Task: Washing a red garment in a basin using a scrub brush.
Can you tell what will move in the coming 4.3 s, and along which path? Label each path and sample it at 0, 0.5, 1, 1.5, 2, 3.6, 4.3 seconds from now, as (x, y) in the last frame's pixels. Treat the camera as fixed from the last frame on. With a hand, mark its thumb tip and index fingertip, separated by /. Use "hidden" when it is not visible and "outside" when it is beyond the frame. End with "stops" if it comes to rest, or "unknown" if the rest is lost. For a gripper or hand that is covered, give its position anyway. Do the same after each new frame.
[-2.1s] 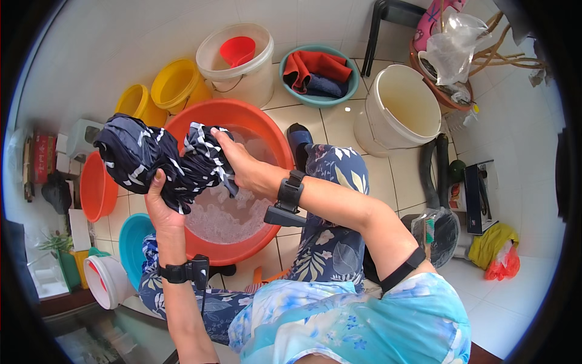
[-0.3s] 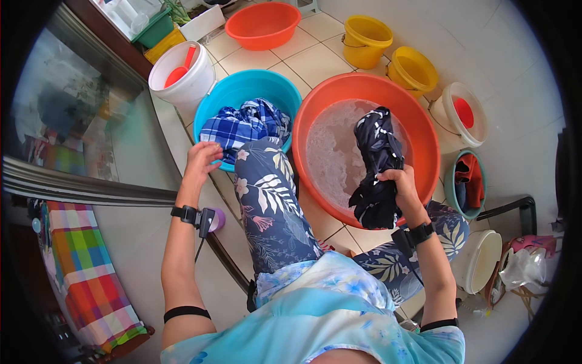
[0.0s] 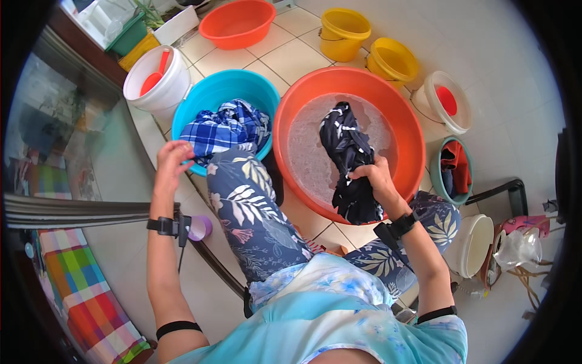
black garment with white pattern: (350, 164) (342, 148) (346, 181) (342, 181) (342, 189) (215, 102) (222, 123)
left hand: (186, 143)/(186, 141) (339, 154)/(334, 155) (359, 192)/(348, 181) (354, 200)/(351, 180) (349, 196)/(348, 189) (209, 89)/(213, 85) (200, 115)/(199, 112)
right hand: (357, 172)/(355, 169) (348, 164)/(348, 156) (349, 183)/(349, 181) (343, 181)/(342, 177) (344, 178)/(341, 181) (345, 189)/(345, 196) (450, 176)/(445, 184)

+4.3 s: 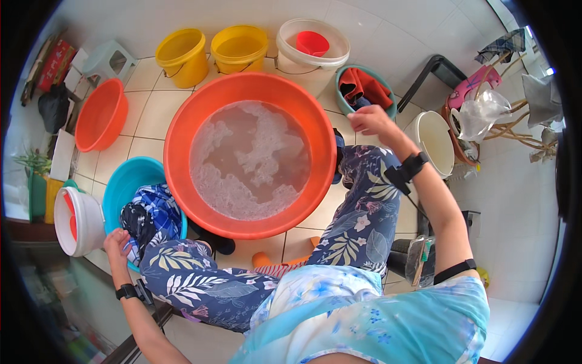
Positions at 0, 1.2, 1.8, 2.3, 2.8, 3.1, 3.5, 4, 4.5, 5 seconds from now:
wooden scrub brush with green bristles: (421, 259) (421, 259) (421, 259) (421, 259) (421, 259) (421, 254) (416, 254) (409, 216) (361, 122) (348, 114)
small purple cup: hidden (194, 301) (179, 298) hidden hidden hidden hidden hidden hidden hidden
left hand: (119, 232)/(118, 228) (196, 298)/(194, 301) (201, 296)/(194, 298) (164, 289)/(172, 285) (120, 261)/(119, 258) (74, 210)/(75, 214) (119, 158)/(119, 157) (247, 209)/(246, 206) (254, 246)/(255, 244) (251, 246)/(252, 247)
right hand: (349, 114)/(351, 123) (416, 177)/(410, 177) (406, 201)/(401, 195) (367, 243)/(369, 248) (346, 270)/(347, 273) (413, 256)/(421, 257) (409, 267)/(416, 267) (398, 228)/(405, 230) (359, 135)/(364, 132) (348, 126)/(353, 119)

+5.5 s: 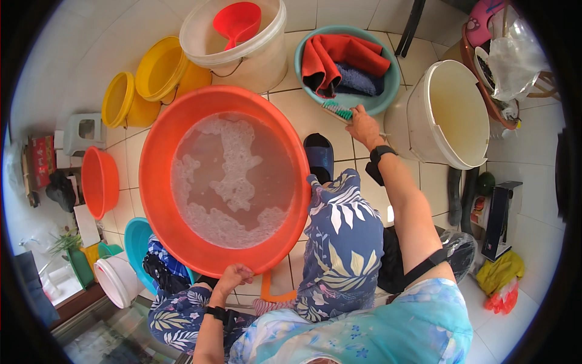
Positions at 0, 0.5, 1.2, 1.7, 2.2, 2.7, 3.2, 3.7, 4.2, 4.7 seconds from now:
red garment: (340, 56) (340, 56) (340, 56) (340, 56) (340, 56) (336, 89) (325, 84) (257, 64) (155, 187) (202, 235)
wooden scrub brush with green bristles: (338, 111) (329, 152) (343, 107) (336, 101) (338, 101) (318, 89) (347, 41) outside (118, 171) (215, 219)
small grey-green basin: (347, 72) (343, 107) stops
left hand: (249, 273)/(251, 274) (249, 270)/(250, 271) (248, 273)/(250, 274) (248, 274)/(249, 274) (249, 272)/(250, 272) (251, 271)/(251, 271) (241, 266)/(241, 263) (198, 247)/(201, 242) (173, 251)/(187, 241) (210, 249)/(226, 237)
right hand: (349, 127)/(352, 111) (336, 171)/(340, 154) (351, 126)/(352, 118) (334, 123)/(339, 108) (334, 121)/(336, 118) (310, 107)/(323, 110) (329, 61)/(336, 63) outside/(229, 7) (134, 179)/(139, 180) (222, 231)/(227, 229)

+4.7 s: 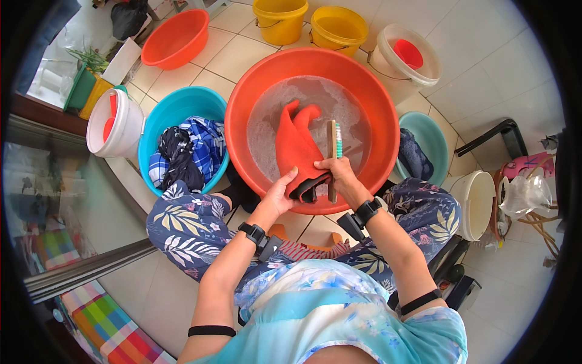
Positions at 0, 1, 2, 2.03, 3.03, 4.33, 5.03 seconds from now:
red garment: (299, 150) (287, 145) (312, 131) (311, 132) (310, 125) (311, 133) (316, 132)
wooden scrub brush with green bristles: (334, 146) (317, 163) (316, 132) (315, 132) (314, 149) (314, 98) (316, 128)
left hand: (295, 166)/(303, 169) (268, 194)/(252, 157) (302, 189)/(306, 159) (302, 189)/(305, 159) (305, 189)/(305, 164) stops
right hand: (317, 160)/(322, 162) (317, 177)/(317, 171) (323, 151)/(323, 137) (323, 151)/(322, 137) (320, 165)/(318, 151) (315, 113)/(318, 101) (318, 148)/(321, 134)

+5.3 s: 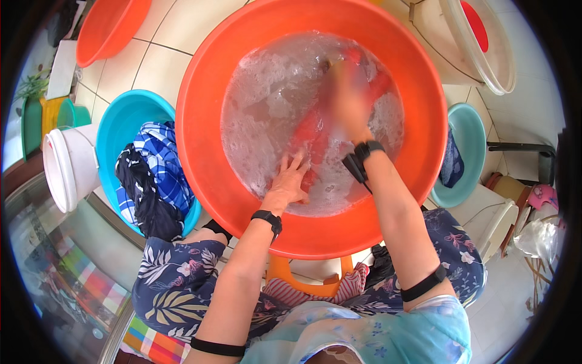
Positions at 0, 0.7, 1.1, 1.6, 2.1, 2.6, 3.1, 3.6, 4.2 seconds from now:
red garment: (320, 120) (332, 122) (332, 126) (334, 127) (330, 123) (321, 126) (312, 126) (313, 153) (331, 200)
wooden scrub brush with green bristles: (337, 75) (346, 86) (367, 106) (339, 106) (318, 174) (340, 173) (365, 179) (368, 177) (363, 187)
left hand: (302, 200)/(309, 165) (301, 201)/(308, 168) (298, 201)/(308, 167) (297, 199)/(304, 169) (286, 177)/(275, 166) (286, 171)/(281, 170) (254, 141)/(253, 134) (254, 162)/(245, 157) (310, 227)/(302, 220)
right hand: (339, 91)/(344, 66) (337, 101)/(346, 82) (359, 130)/(369, 110) (332, 133)/(340, 111) (321, 198)/(324, 178) (342, 189)/(349, 176) (352, 193)/(357, 202) (350, 193)/(357, 203) (330, 198)/(336, 203)

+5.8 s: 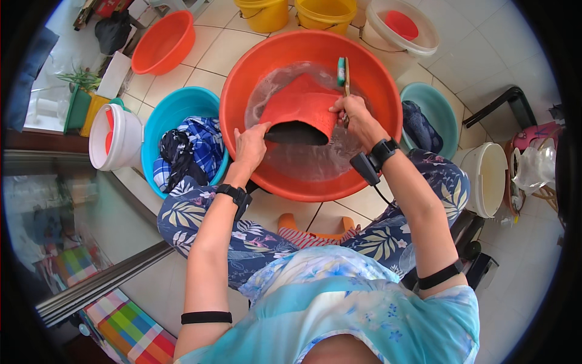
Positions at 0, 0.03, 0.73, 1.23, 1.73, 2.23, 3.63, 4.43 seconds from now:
red garment: (298, 111) (301, 113) (308, 136) (310, 135) (302, 132) stops
wooden scrub brush with green bristles: (344, 77) (348, 84) (350, 126) (317, 101) (308, 104) (313, 109) (330, 109) (331, 147)
left hand: (260, 135)/(270, 123) (262, 139)/(273, 127) (285, 178)/(284, 166) (297, 153)/(299, 122) (284, 153)/(294, 123) (283, 151)/(293, 127) (304, 162)/(312, 140) (300, 181)/(303, 165)
right hand: (335, 106)/(341, 102) (336, 112)/(341, 107) (346, 144)/(352, 146) (323, 119)/(328, 101) (318, 123)/(317, 107) (320, 125)/(320, 108) (334, 133)/(338, 115) (332, 168)/(339, 152)

